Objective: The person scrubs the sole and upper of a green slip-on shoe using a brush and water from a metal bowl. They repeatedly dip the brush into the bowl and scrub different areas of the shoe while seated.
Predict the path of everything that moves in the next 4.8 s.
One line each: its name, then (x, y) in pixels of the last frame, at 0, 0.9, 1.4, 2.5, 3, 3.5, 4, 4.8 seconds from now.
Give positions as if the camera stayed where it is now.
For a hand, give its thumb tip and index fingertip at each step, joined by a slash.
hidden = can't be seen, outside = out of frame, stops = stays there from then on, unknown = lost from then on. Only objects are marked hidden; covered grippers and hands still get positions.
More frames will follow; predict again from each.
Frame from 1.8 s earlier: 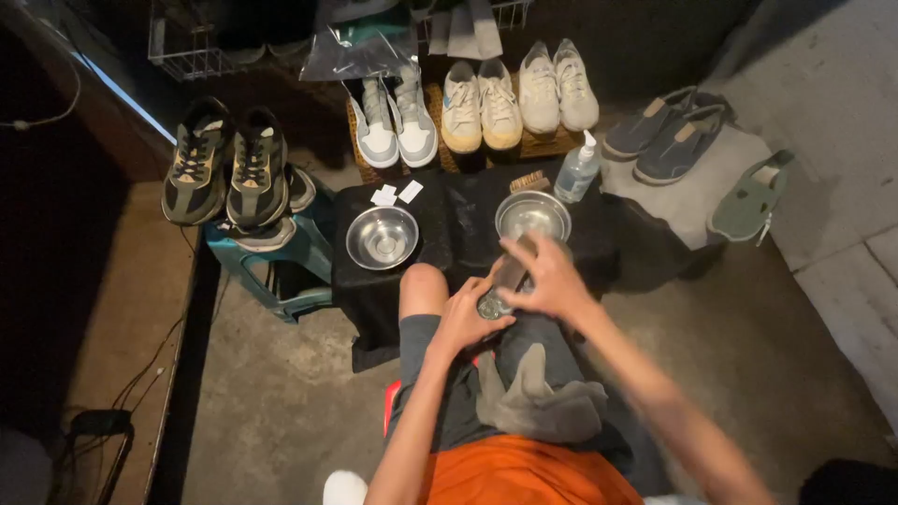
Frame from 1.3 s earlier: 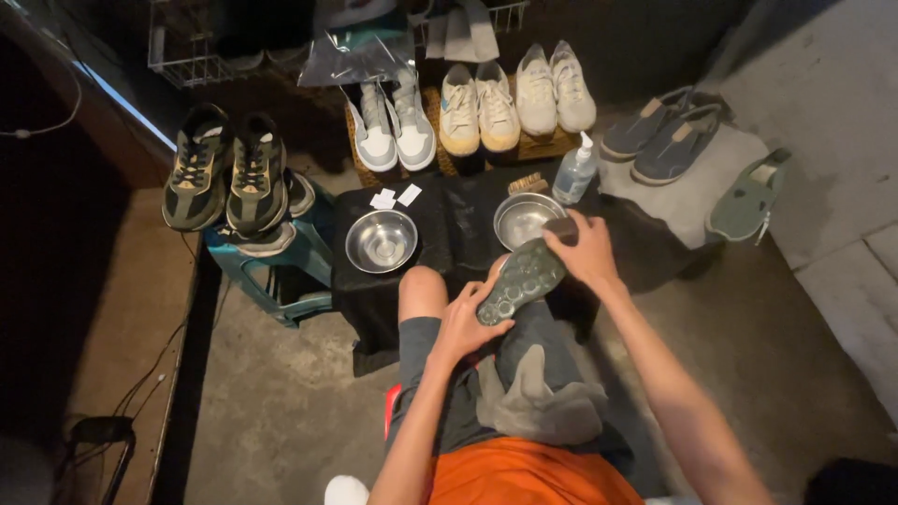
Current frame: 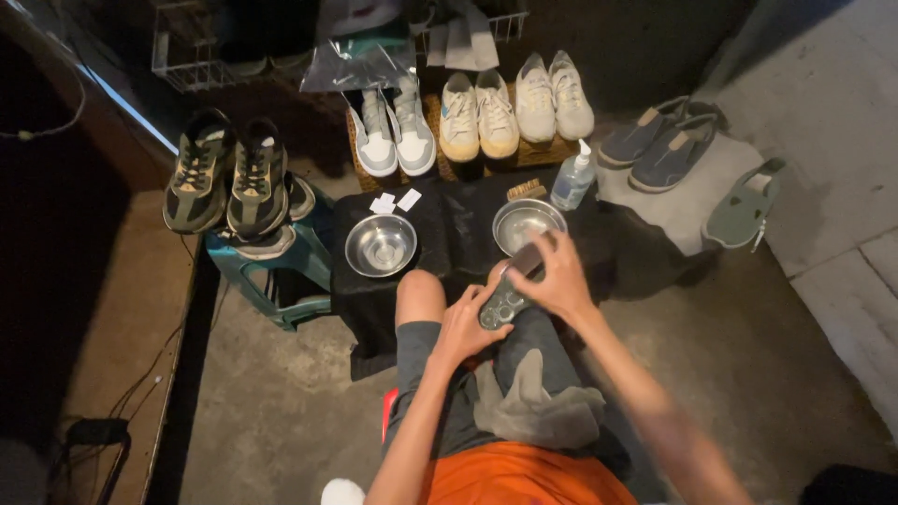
green slip-on shoe: (508, 295) (507, 295) (522, 288) stops
dark wooden scrub brush: (528, 258) (522, 258) (546, 238) (566, 239) (574, 237) (572, 240) (576, 236) (567, 239)
right hand: (507, 275)/(528, 233) (501, 280)/(516, 233) (528, 251)/(553, 213) (546, 241)/(564, 228) (562, 232)/(574, 232) (581, 217)/(572, 227) (560, 237)/(569, 221) (548, 244)/(569, 230)

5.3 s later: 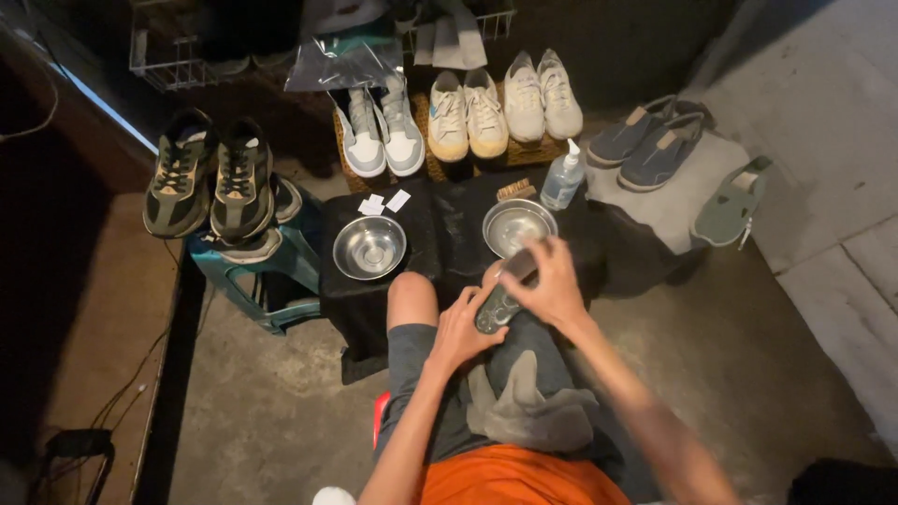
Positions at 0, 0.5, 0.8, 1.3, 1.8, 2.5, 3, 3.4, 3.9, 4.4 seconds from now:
dark wooden scrub brush: (521, 264) (526, 258) (518, 264) (531, 248) (546, 237) (534, 255) (542, 260) (533, 284) (529, 299) (568, 256)
right hand: (499, 280)/(522, 242) (508, 275)/(526, 236) (498, 290)/(513, 245) (511, 262)/(532, 228) (525, 245)/(550, 223) (514, 273)/(534, 234) (518, 279)/(543, 237) (509, 307)/(531, 258) (509, 326)/(517, 269) (550, 273)/(569, 233)

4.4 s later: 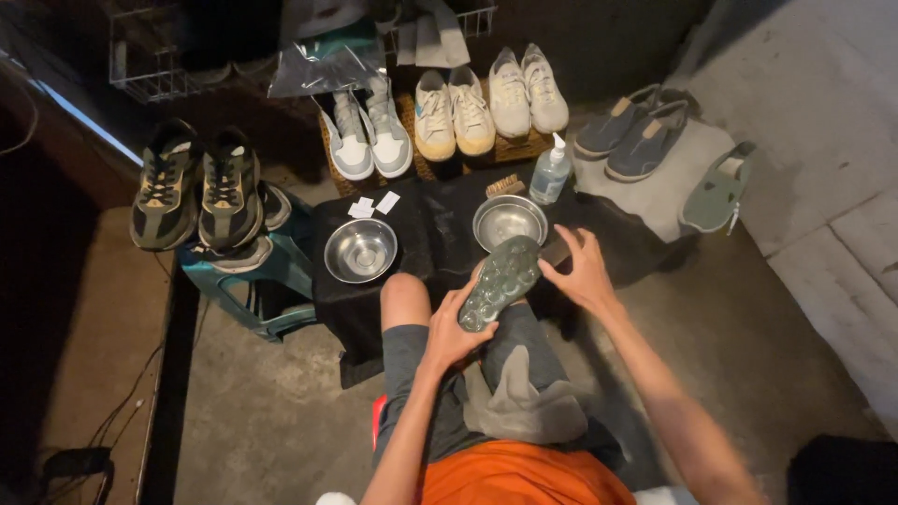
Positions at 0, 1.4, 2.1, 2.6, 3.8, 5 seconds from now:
dark wooden scrub brush: (556, 248) (526, 263) (494, 282) (515, 249) (516, 246) (527, 237)
right hand: (539, 267)/(556, 226) (507, 280)/(524, 236) (478, 313)/(479, 259) (494, 267)/(511, 230) (499, 265)/(517, 220) (509, 252)/(528, 215)

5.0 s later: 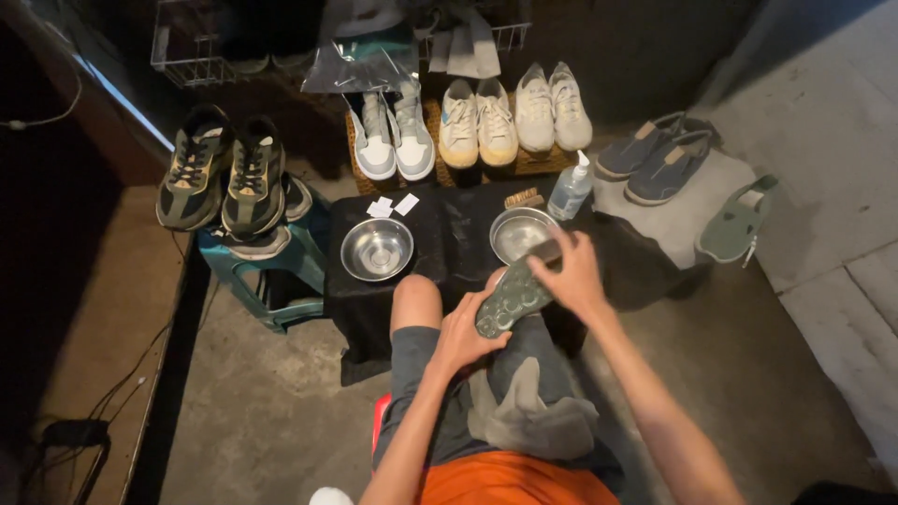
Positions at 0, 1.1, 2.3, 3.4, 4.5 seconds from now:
right hand: (528, 264)/(550, 230) (532, 256)/(557, 230) (540, 259)/(558, 239) (525, 245)/(546, 235) (534, 268)/(555, 248)

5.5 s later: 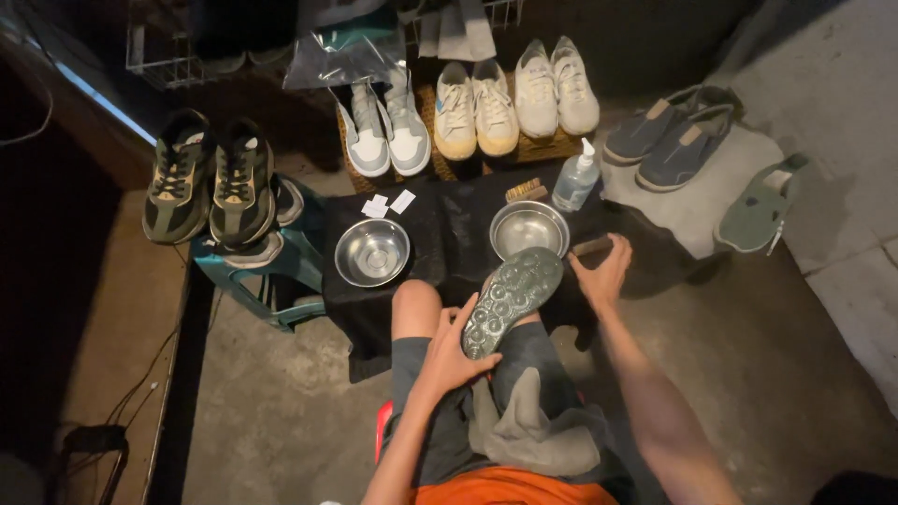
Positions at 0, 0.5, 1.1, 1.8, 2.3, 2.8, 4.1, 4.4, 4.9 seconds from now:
grey cloth: (535, 429) (535, 429) (541, 328) (512, 319) (520, 315) (511, 305) (507, 315) (510, 309) (525, 312)
left hand: (500, 361)/(476, 292) (498, 354)/(468, 296) (499, 357)/(458, 294) (503, 357)/(447, 294) (504, 356)/(448, 293) (503, 353)/(450, 295) (498, 360)/(472, 300) stops
right hand: (571, 255)/(610, 232) (560, 339)/(562, 336) (556, 329)/(581, 297) (505, 310)/(512, 280) (499, 324)/(506, 305) (506, 313)/(510, 290) (489, 358)/(489, 333) (499, 339)/(506, 319) (504, 340)/(507, 319)

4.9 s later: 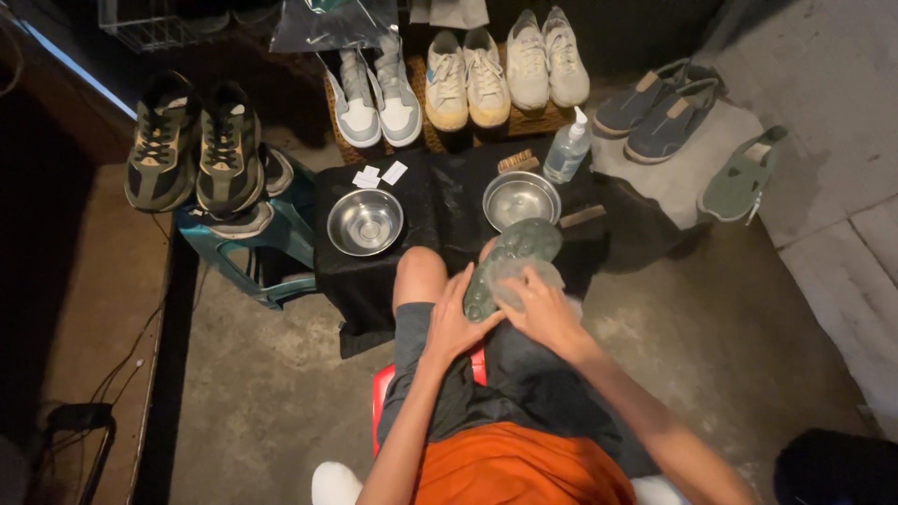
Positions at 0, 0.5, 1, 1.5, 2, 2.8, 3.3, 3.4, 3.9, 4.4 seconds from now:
green slip-on shoe: (512, 265) (507, 268) (507, 265) (497, 279) stops
grey cloth: (519, 278) (530, 267) (528, 263) (528, 251) (551, 269) (554, 265) (556, 270) (555, 271) (546, 270) (537, 263)
right hand: (499, 304)/(502, 285) (511, 288)/(521, 271) (510, 289)/(499, 269) (499, 253)/(500, 240) (536, 228)/(545, 217) (531, 232)/(536, 217) (539, 228)/(540, 226) (543, 228)/(545, 225) (531, 229)/(538, 228) (524, 228)/(529, 226)

